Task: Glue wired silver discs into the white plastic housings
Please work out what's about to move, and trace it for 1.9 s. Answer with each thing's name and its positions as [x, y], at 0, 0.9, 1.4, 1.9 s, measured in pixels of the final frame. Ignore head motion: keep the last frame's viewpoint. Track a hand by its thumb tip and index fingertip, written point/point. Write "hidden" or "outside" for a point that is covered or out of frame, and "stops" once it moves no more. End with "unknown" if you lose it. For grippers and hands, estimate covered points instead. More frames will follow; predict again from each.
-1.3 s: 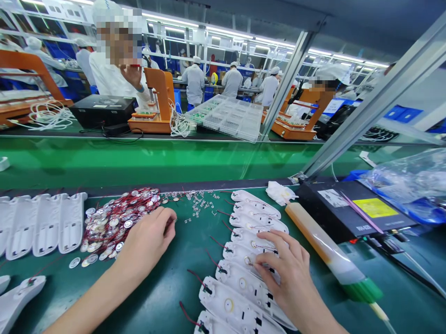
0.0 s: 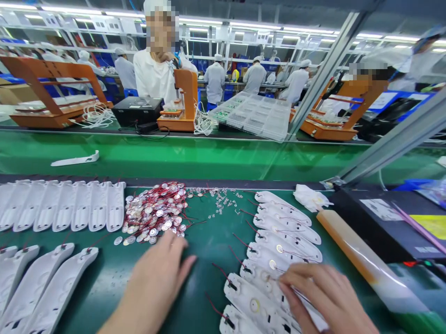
wired silver disc: hidden [184, 228] [219, 257] [262, 293]
left hand: [188, 258]/[188, 256] [178, 240]/[183, 228] [234, 282]/[244, 292] [210, 252]/[214, 248]

